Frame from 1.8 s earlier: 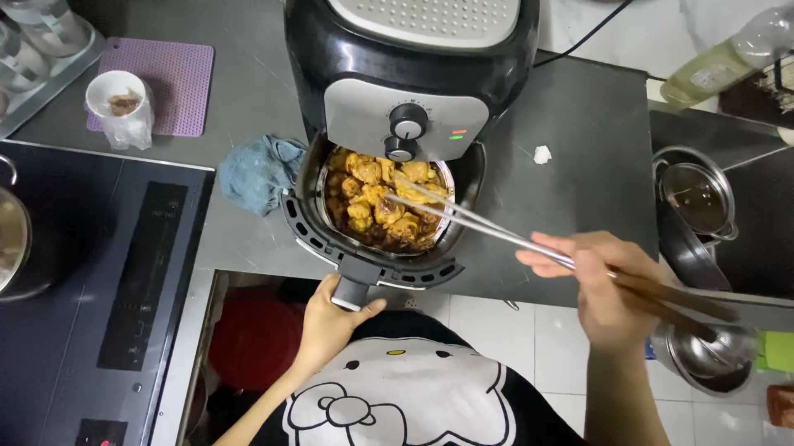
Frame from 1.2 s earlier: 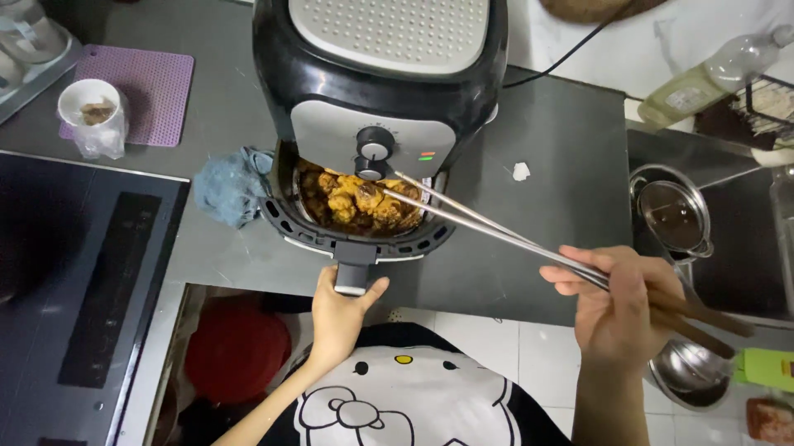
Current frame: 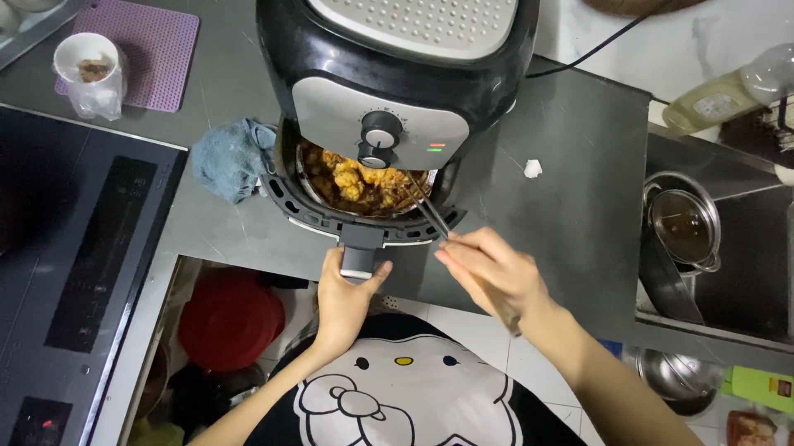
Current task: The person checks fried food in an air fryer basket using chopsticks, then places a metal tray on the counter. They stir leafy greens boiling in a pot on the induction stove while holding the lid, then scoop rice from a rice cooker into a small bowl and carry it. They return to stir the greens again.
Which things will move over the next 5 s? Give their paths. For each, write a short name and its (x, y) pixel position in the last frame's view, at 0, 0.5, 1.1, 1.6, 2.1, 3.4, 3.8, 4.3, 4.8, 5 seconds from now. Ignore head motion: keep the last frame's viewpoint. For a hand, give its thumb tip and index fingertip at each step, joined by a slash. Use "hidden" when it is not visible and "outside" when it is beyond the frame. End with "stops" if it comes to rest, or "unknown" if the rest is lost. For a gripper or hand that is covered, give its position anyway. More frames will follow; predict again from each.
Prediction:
air fryer basket: (363, 208) (365, 209) (366, 210) (366, 211) (365, 209) (366, 206) (366, 207) (360, 221) (359, 231) (358, 231)
metal chopsticks with wooden handles: (457, 245) (467, 216) (491, 214) (494, 211) (536, 178) (493, 193) (468, 206) (476, 250) (445, 249) (443, 241)
left hand: (387, 265)/(358, 255) (388, 266)/(360, 256) (386, 267)/(361, 255) (389, 269)/(363, 255) (388, 265)/(361, 252) (389, 264)/(362, 250) (390, 263)/(364, 253) (379, 296)/(353, 282) (378, 313)/(353, 293) (377, 313)/(351, 296)
right hand: (442, 260)/(446, 249) (446, 209)/(446, 215) (473, 220)/(473, 214) (472, 212)/(470, 203) (539, 156)/(529, 163) (483, 176)/(476, 177) (468, 195)/(460, 194) (462, 239)/(453, 236) (423, 250)/(414, 235) (432, 244)/(426, 233)

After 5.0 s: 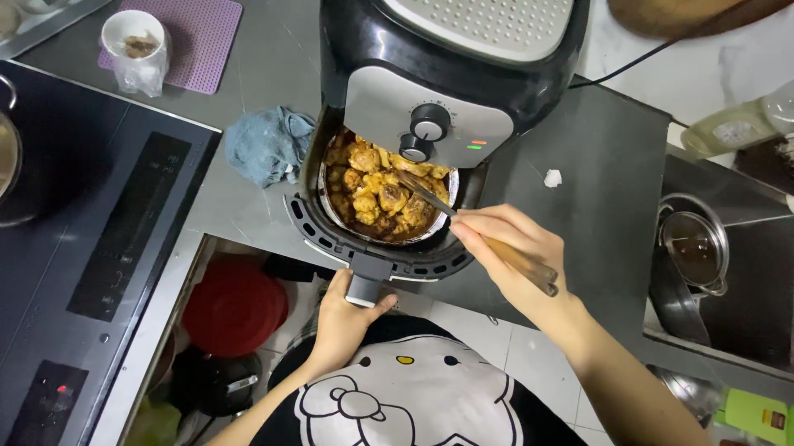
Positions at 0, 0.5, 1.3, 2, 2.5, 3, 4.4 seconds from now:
metal chopsticks with wooden handles: (475, 232) (477, 230) (471, 200) (500, 221) (529, 241) (503, 261) (522, 238)
right hand: (464, 233)/(459, 222) (462, 229)/(460, 221) (471, 192)/(465, 195) (501, 211)/(490, 210) (516, 223)/(514, 232) (484, 261)/(481, 257) (518, 242)/(511, 235)

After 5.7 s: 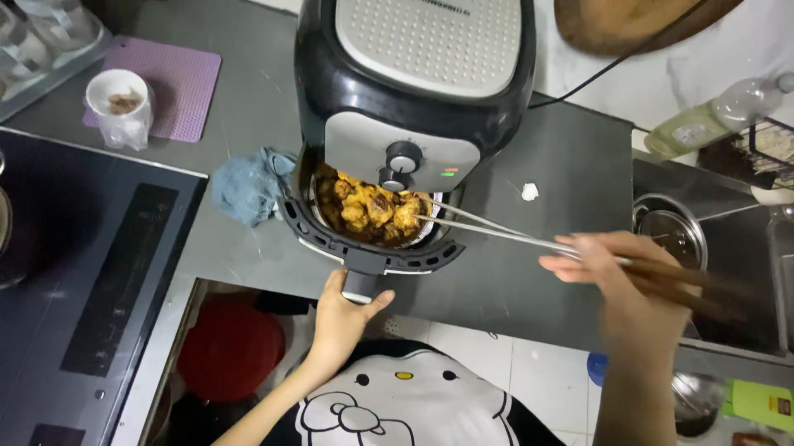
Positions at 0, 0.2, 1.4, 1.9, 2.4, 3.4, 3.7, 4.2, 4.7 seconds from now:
air fryer basket: (370, 233) (373, 220) (377, 203) (377, 203) (377, 203) hidden hidden hidden hidden
metal chopsticks with wooden handles: (577, 254) (595, 237) outside outside outside hidden hidden hidden hidden
left hand: (391, 293)/(363, 276) (398, 274)/(369, 259) (354, 264)/(336, 248) (346, 264)/(334, 245) (335, 259)/(326, 242) (776, 329)/(785, 305) outside outside outside
right hand: (583, 241)/(578, 241) (644, 237)/(624, 239) outside (470, 14)/outside (573, 67)/(562, 30) outside outside outside outside

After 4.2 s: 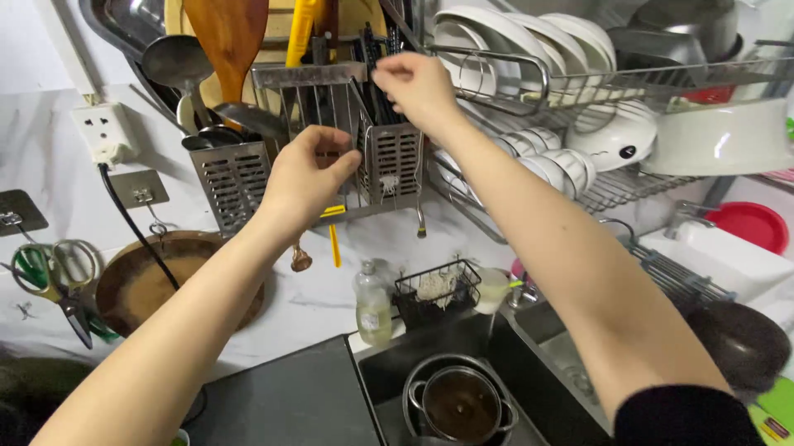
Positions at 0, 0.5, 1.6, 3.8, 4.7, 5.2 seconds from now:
black chopsticks: (375, 77) (375, 77) (383, 58) (280, 269) hidden hidden
left hand: (354, 160)/(343, 144) (359, 153)/(346, 136) (394, 152)/(384, 135) (307, 317)/(323, 308) unknown
right hand: (373, 75)/(373, 70) outside (380, 77)/(389, 72) unknown

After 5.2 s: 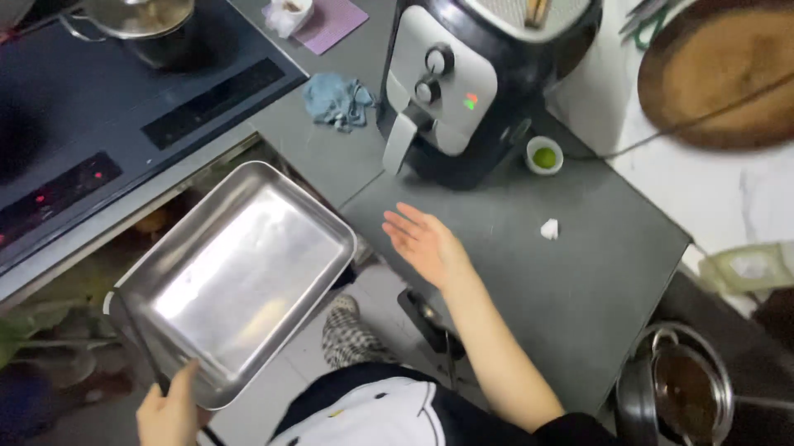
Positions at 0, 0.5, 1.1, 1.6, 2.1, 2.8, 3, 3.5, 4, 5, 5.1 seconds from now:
air fryer basket: (407, 130) (391, 90) (422, 108) (424, 99) stops
black air fryer: (484, 74) (477, 27) (495, 39) (478, 54) stops
black chopsticks: (159, 372) (177, 179) (165, 155) (147, 165) (210, 143) (222, 158) (212, 144) (92, 181) outside outside outside
rectangular metal tray: (233, 282) (250, 141) (236, 128) (215, 134) (264, 110) (331, 112) stops
blue cloth: (337, 100) (337, 100) (337, 100) (337, 78) (354, 38) stops
small white bowl with lime: (543, 156) (543, 156) hidden hidden hidden (544, 136) (524, 136) (171, 190) outside outside outside
left hand: (196, 368)/(197, 372) (191, 185)/(194, 196) (180, 163)/(183, 175) (167, 172)/(169, 182) (231, 152)/(230, 158) (246, 149)/(243, 151) (239, 145)/(243, 145) (104, 200)/(123, 193) outside outside outside
right hand: (418, 221)/(400, 213) (395, 143)/(382, 123) (427, 170)/(412, 156) (333, 85)/(333, 89) (418, 157)/(414, 147) (547, 148)/(552, 146) (531, 155)/(541, 152) (220, 204)/(225, 186) outside/(8, 242) (43, 156)/(35, 158) (26, 145)/(14, 146)

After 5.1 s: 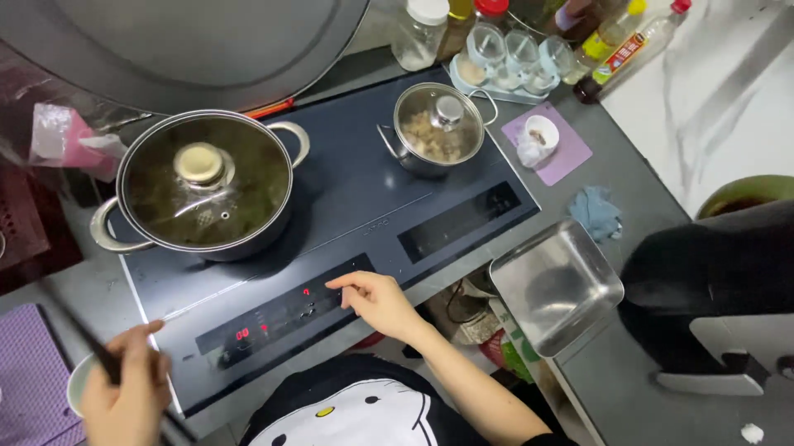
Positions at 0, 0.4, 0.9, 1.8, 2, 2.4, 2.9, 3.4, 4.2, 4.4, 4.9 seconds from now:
black chopsticks: (109, 362) (151, 336) (108, 351) (76, 322) (72, 326) (94, 330) (95, 342) (96, 285) (378, 181) (396, 184) (256, 215)
large glass pot lid with cream knob: (203, 180) (203, 180) (219, 187) (287, 99) (292, 107) (207, 170) (218, 189) (209, 190) (216, 199) (218, 190) (53, 217)
left hand: (137, 337)/(157, 330) (158, 309)/(197, 289) (121, 325)/(163, 303) (94, 302)/(138, 285) (92, 304)/(137, 287) (100, 304)/(144, 289) (100, 316)/(147, 298) (128, 275)/(178, 263) (236, 188)/(189, 172) (208, 173)/(162, 170) outside/(58, 249)
right hand: (345, 292)/(329, 287) (268, 233)/(254, 222) (203, 195)/(197, 148) (307, 96)/(291, 94) (316, 93)/(296, 93) (226, 146)/(229, 118) (204, 193)/(197, 150) (210, 211)/(194, 163) (396, 173)/(386, 169) (424, 181)/(409, 178) (252, 208)/(242, 206)

